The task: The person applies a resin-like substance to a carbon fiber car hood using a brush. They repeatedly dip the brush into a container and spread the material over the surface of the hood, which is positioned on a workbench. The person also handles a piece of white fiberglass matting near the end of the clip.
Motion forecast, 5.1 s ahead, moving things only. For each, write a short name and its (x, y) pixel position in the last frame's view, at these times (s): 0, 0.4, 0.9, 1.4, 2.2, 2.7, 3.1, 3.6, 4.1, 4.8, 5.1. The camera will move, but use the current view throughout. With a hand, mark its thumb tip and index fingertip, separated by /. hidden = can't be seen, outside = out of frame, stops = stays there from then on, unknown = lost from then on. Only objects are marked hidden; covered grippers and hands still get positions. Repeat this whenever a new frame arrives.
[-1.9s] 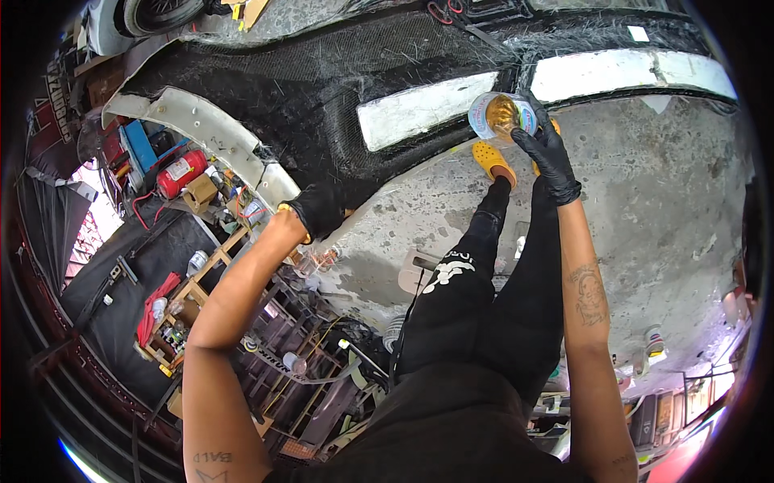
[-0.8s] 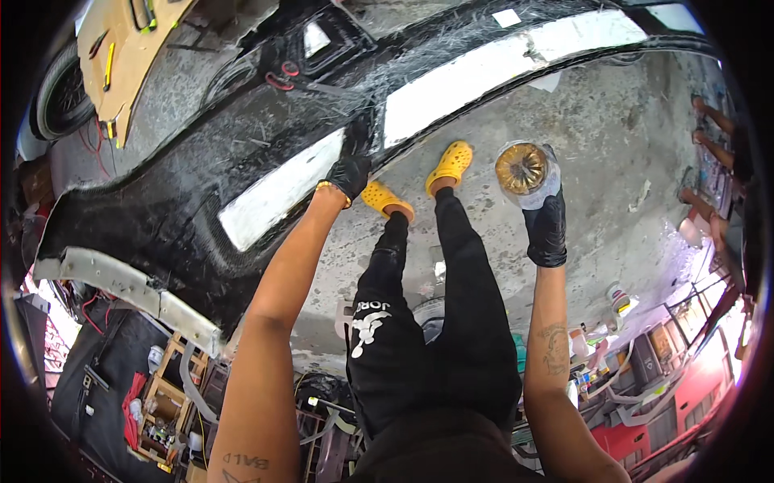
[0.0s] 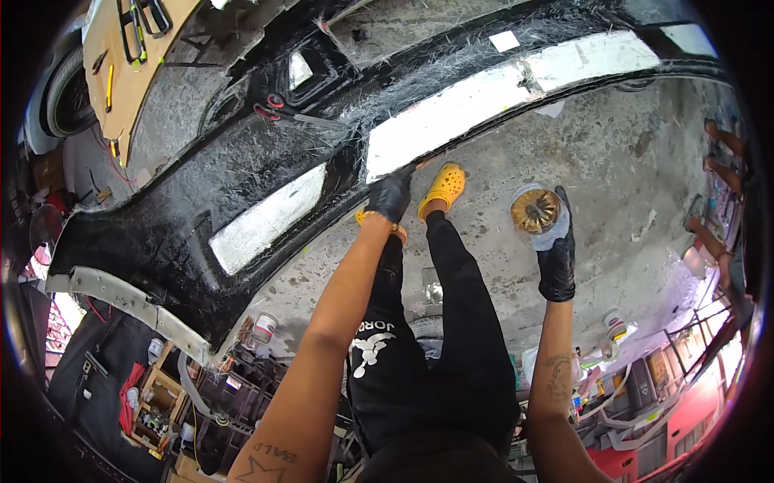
clear plastic resin cup: (538, 214) (497, 212) (415, 262) (378, 284) (435, 178) (468, 105) (477, 101) stops
orange-handled paintbrush: (421, 165) (341, 214) (256, 287) (212, 351) (319, 229) (452, 117) (472, 94) stops
left hand: (406, 176)/(413, 163) (332, 222)/(339, 213) (258, 282)/(257, 279) (219, 338)/(222, 333) (305, 233)/(312, 223) (448, 137)/(445, 125) (327, 106)/(326, 102) (312, 96)/(319, 92) (282, 265)/(288, 263) (448, 295)/(447, 284) (446, 279)/(441, 277)
right hand: (562, 243)/(559, 195) (535, 233)/(534, 176) (473, 258)/(476, 193) (436, 267)/(444, 208) (454, 180)/(460, 140) (478, 117)/(475, 90) (505, 97)/(505, 82) (625, 248)/(616, 231) unknown

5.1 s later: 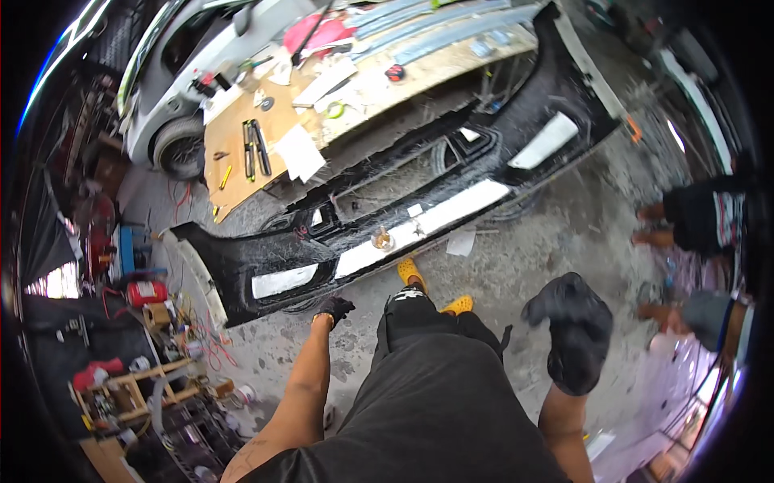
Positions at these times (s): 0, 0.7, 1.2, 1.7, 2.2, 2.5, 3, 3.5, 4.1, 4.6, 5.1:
white fiberglass matting: (299, 152) (299, 152) (299, 152) (298, 142) (296, 120) (286, 98) (346, 44) (550, 205) (634, 376) (667, 362) (683, 324)
left hand: (351, 305)/(351, 307) (310, 219)/(307, 219) (310, 192)/(308, 191) (305, 170)/(314, 170) (291, 137)/(289, 135) (288, 84)/(289, 83) (320, 58)/(327, 57) (506, 148)/(513, 150) (634, 324)/(639, 323) (651, 329)/(652, 329) (662, 309)/(661, 302)
right hand: (559, 325)/(541, 300) (500, 297)/(521, 283) (478, 307)/(501, 291) (481, 333)/(503, 325) (466, 324)/(486, 317) (458, 305)/(480, 302) (454, 328)/(473, 329) (493, 356)/(506, 357) (498, 410)/(494, 413) (498, 412)/(492, 417) (600, 409)/(597, 409)

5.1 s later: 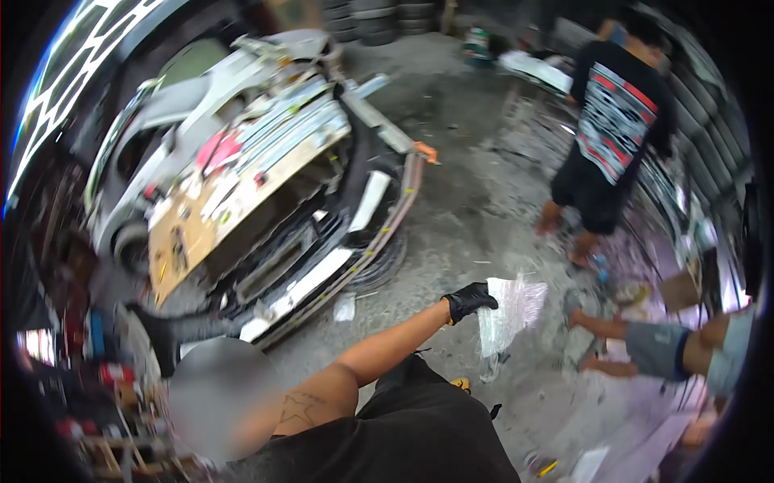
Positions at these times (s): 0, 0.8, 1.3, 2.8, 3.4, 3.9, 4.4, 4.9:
white fiberglass matting: (509, 314) (351, 295) (318, 339) (350, 464) (425, 425) (519, 390) (543, 355) (542, 340)
left hand: (500, 309)/(502, 302) (332, 306)/(332, 304) (311, 350)/(305, 348) (357, 471)/(358, 474) (437, 429)/(441, 432) (523, 382)/(528, 384) (547, 349)/(547, 345) (542, 334)/(543, 331)
right hand: (518, 436)/(522, 437) (476, 294)/(477, 286) (437, 220)/(439, 221) (246, 365)/(250, 366) (294, 393)/(299, 390) (375, 439)/(373, 435) (496, 469)/(494, 466) (525, 451)/(518, 449)

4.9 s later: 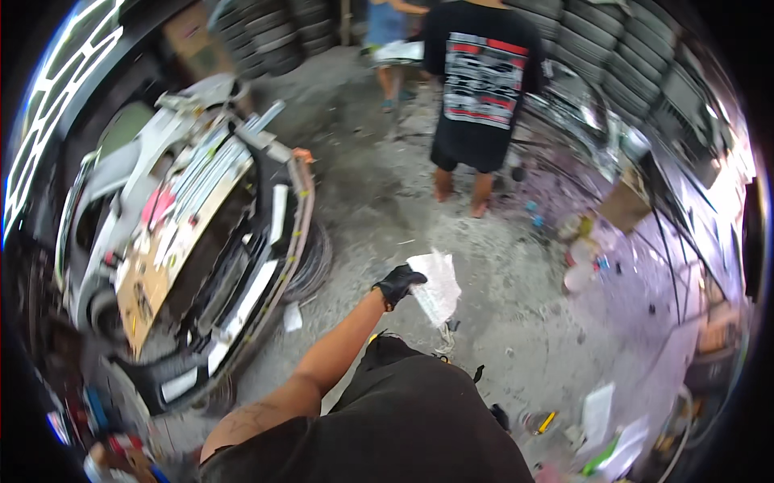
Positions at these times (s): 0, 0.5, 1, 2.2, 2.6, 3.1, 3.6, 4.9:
white fiberglass matting: (434, 287) (371, 287) (304, 286) (247, 366) (293, 455) (307, 482) outside (127, 437)
left hand: (423, 280)/(424, 277) (356, 287)/(358, 278) (295, 288)/(297, 286) (254, 383)/(254, 380) (300, 462)/(299, 463) outside outside (125, 441)/(124, 436)
right hand: (496, 406)/(489, 406) (497, 371)/(494, 370) (441, 365)/(441, 361) (330, 253)/(338, 253) (282, 330)/(287, 326) (247, 365)/(251, 362) (213, 345)/(216, 344) (195, 462)/(205, 464)

